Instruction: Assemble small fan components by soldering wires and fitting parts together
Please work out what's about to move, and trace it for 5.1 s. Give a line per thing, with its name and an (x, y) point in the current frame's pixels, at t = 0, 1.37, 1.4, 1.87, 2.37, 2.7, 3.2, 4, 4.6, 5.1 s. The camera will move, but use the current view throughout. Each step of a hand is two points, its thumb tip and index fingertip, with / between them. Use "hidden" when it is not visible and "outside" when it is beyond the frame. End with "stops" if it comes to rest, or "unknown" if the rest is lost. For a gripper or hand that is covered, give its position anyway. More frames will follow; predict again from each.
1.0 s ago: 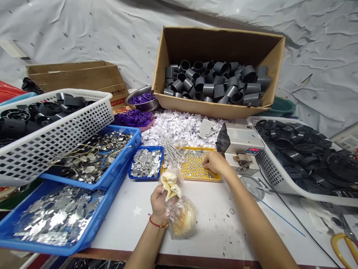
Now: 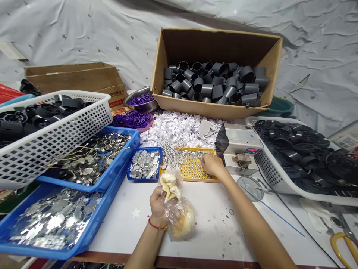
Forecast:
right hand: (206, 163)/(203, 165) (216, 160)/(211, 162) (217, 159)/(212, 161) (211, 166)/(208, 167) (201, 160)/(200, 164) (200, 160)/(199, 163) (201, 160)/(199, 162) (201, 165)/(200, 166) (198, 166)/(195, 167) (198, 165)/(197, 168)

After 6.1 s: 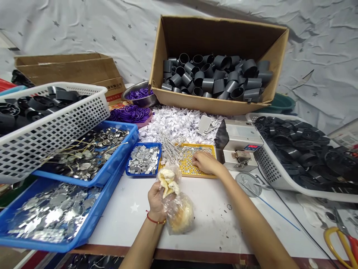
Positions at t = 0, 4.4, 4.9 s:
right hand: (195, 162)/(196, 166) (192, 156)/(192, 160) (187, 161)/(188, 166)

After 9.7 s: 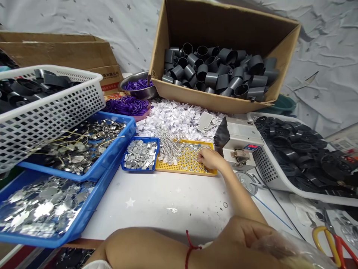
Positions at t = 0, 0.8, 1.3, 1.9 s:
clear plastic bag with buns: (294, 254) (303, 257) outside hidden
left hand: outside outside/(302, 259) unknown
right hand: (201, 161)/(201, 163) (206, 149)/(206, 151) (204, 161)/(199, 162) (204, 161)/(201, 163)

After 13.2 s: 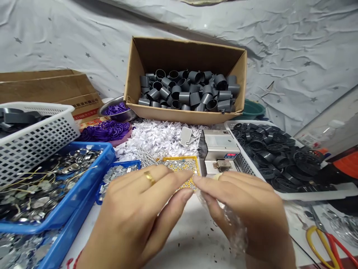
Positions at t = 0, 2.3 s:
clear plastic bag with buns: (228, 220) (217, 158)
left hand: (182, 194)/(196, 174) (223, 205)/(233, 185)

